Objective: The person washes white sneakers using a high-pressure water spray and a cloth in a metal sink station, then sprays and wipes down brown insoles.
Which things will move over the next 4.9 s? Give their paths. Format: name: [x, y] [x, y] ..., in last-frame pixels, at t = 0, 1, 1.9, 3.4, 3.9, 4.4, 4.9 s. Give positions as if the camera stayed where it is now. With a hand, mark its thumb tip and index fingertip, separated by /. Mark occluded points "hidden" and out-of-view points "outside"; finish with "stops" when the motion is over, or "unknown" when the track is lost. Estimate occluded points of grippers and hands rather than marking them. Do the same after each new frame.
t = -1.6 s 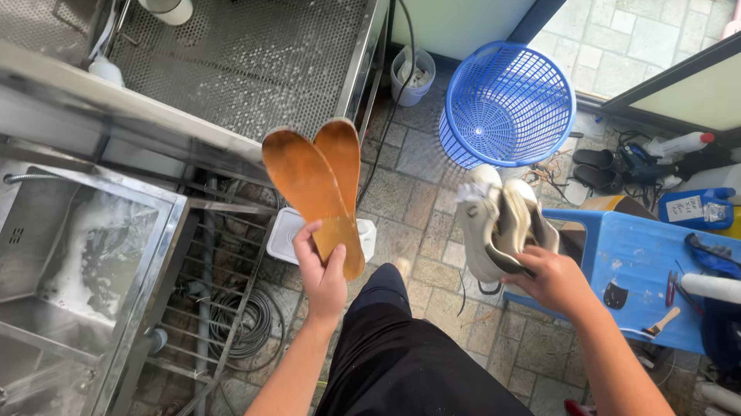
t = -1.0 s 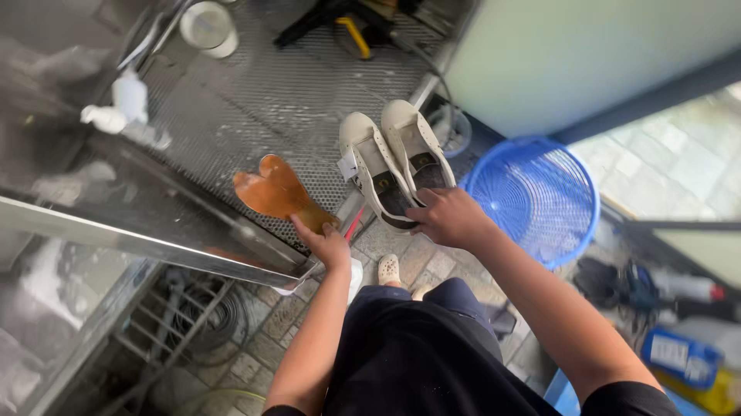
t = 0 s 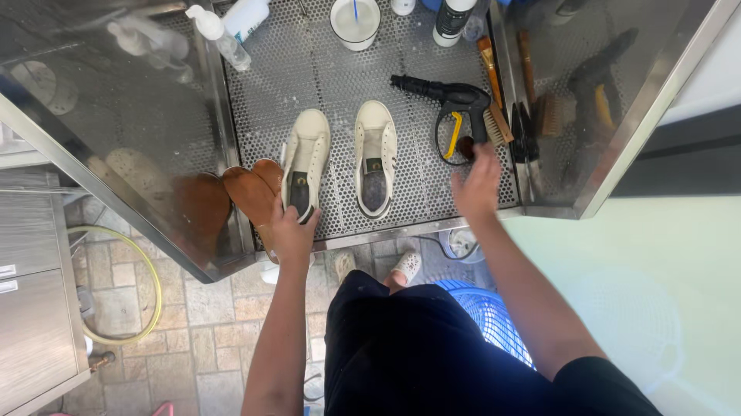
white sneaker: [374, 158] [377, 120] [368, 133] [396, 123] stops
black pressure spray gun: [456, 102] [577, 280] [685, 328] [598, 366] [606, 371] [634, 370] [618, 373]
left hand: [319, 211]/[299, 217] [371, 131]/[377, 133] [358, 140]/[360, 161] [385, 133]/[395, 134] [387, 129]/[394, 127] [388, 129]/[387, 131] [392, 129]/[397, 127]
right hand: [456, 175]/[476, 149] [549, 309]/[511, 314] [583, 324]/[545, 331] [530, 374]/[524, 381] [529, 374]/[526, 382] [536, 370]/[529, 375] [527, 370]/[524, 379]

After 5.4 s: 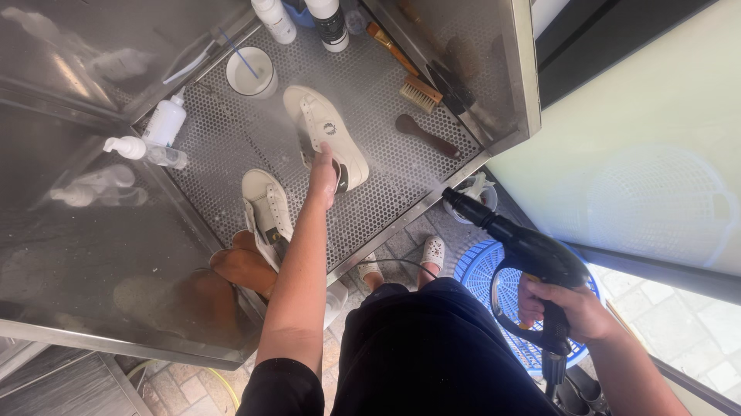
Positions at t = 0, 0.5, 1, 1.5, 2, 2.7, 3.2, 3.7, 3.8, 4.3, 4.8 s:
white sneaker: [326, 136] [324, 143] [331, 154] [331, 166] [308, 161] [305, 161] [306, 159] [306, 159] [306, 158] [316, 165] [321, 169]
black pressure spray gun: [535, 254] [562, 260] [549, 239] [421, 239] [372, 197] [368, 194] [368, 189] [372, 190] [374, 190] [374, 196] [379, 195]
left hand: [323, 144]/[328, 144] [340, 186]/[331, 163] [360, 185]/[359, 172] [327, 163]/[320, 155] [340, 192]/[334, 139] [324, 165]/[330, 153] [322, 161]/[328, 149] [322, 162]/[327, 148] [323, 161]/[327, 148] [335, 149]/[336, 144] [311, 160]/[288, 136]
right hand: [533, 285]/[534, 297] [567, 289]/[562, 298] [552, 273]/[533, 272] [420, 269]/[428, 272] [375, 224]/[385, 231] [370, 218]/[387, 228] [370, 216]/[385, 225] [372, 213]/[386, 220] [373, 215]/[383, 220] [376, 223]/[384, 224] [382, 221]/[391, 219]

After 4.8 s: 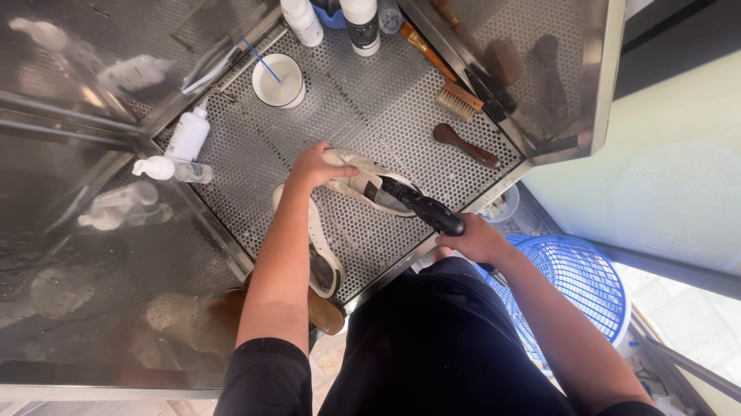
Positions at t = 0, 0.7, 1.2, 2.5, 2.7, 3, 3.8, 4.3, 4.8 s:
white sneaker: [365, 183] [366, 185] [366, 185] [324, 110] [342, 131] [363, 156] [386, 163] stops
black pressure spray gun: [433, 213] [431, 210] [432, 210] [451, 217] [458, 210] [464, 202] [424, 182] [415, 181] [414, 174]
left hand: [357, 175]/[328, 148] [348, 170]/[336, 150] [348, 172]/[336, 152] [320, 134]/[293, 126] [302, 159]/[285, 165] [350, 196]/[351, 205] [392, 183]/[388, 159] [394, 184]/[392, 176] [397, 181]/[394, 175]
right hand: [439, 241]/[445, 237] [436, 237]/[444, 239] [437, 238]/[444, 238] [453, 245]/[462, 242] [459, 239]/[465, 239] [462, 233]/[468, 231] [427, 213]/[436, 208] [417, 209]/[431, 206] [417, 204]/[429, 207]

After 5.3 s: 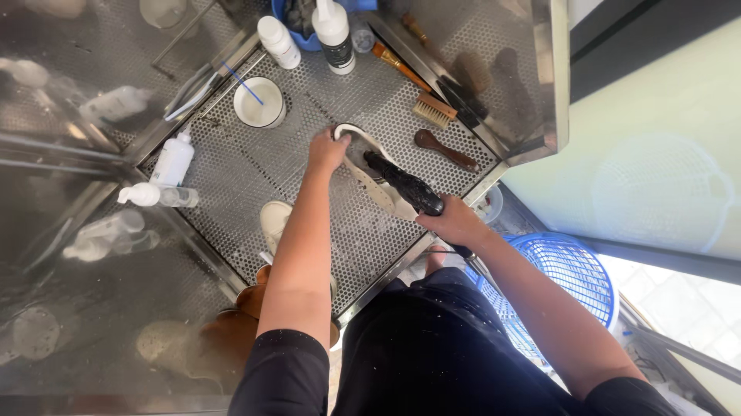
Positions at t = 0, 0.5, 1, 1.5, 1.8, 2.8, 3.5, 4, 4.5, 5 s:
white sneaker: [370, 173] [341, 124] [363, 178] [362, 188] [370, 191] stops
black pressure spray gun: [415, 192] [419, 182] [432, 205] [455, 224] [448, 217] [425, 201] stops
left hand: [346, 134]/[331, 117] [342, 140]/[314, 87] [370, 219]/[376, 222] [403, 194]/[362, 179] [366, 181]/[359, 181] [397, 218]/[381, 168] stops
right hand: [421, 219]/[431, 216] [422, 214]/[429, 210] [434, 230]/[440, 225] [464, 254]/[467, 245] [460, 245]/[462, 240] [434, 222]/[444, 210] [437, 222]/[448, 218] [438, 222]/[449, 224] stops

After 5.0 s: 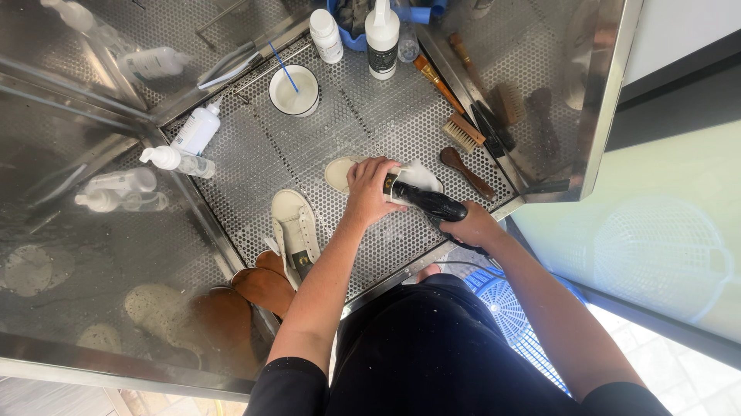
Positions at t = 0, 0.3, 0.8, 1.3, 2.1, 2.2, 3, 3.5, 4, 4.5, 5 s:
white sneaker: [384, 181] [384, 181] [384, 182] [383, 181] [384, 179] [383, 179] [393, 195] [360, 166] [348, 174] stops
black pressure spray gun: [439, 205] [438, 204] [438, 206] [438, 207] [490, 224] [493, 223] [498, 217] [487, 225] [496, 234] [503, 233] [511, 238]
left hand: [406, 212]/[398, 164] [405, 212]/[397, 164] [406, 212]/[397, 165] [405, 214]/[396, 166] [380, 198]/[388, 161] [381, 199]/[383, 161] [372, 197]/[390, 195] [368, 168]/[329, 159] [364, 176]/[344, 159] [363, 168]/[357, 154] [364, 164]/[357, 154]
right hand: [443, 227]/[453, 231] [443, 228]/[453, 230] [443, 229]/[454, 233] [443, 230]/[453, 233] [491, 251]/[493, 241] [494, 252]/[495, 242] [490, 248]/[493, 241] [482, 256]/[488, 246] [499, 259]/[496, 261] [511, 256]/[502, 256] [518, 262]/[506, 260]

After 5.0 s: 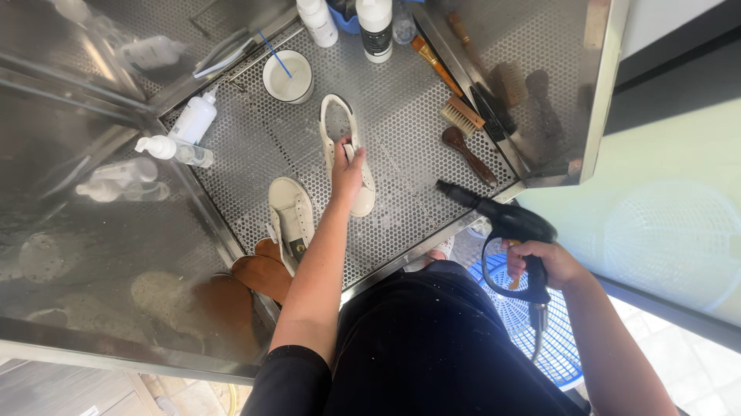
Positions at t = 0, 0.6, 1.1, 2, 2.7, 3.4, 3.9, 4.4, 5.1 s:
white sneaker: [347, 155] [358, 166] [357, 173] [373, 184] [373, 180] [366, 169] [373, 179] stops
black pressure spray gun: [512, 223] [490, 232] [495, 230] [497, 222] [493, 227] [471, 236] [452, 222] [465, 207] [434, 196]
left hand: [362, 150]/[356, 139] [361, 146]/[349, 124] [364, 147]/[349, 122] [380, 165]/[361, 136] [391, 154]/[386, 133] [384, 148]/[359, 122] [382, 156]/[368, 138] [383, 154]/[375, 138] [393, 156]/[376, 134]
right hand: [518, 248]/[506, 245] [485, 258]/[480, 252] [492, 255]/[488, 249] [504, 259]/[507, 242] [499, 263]/[511, 227] [470, 272]/[496, 242] [452, 252]/[469, 221] [465, 238]/[481, 215] [433, 226]/[446, 212]

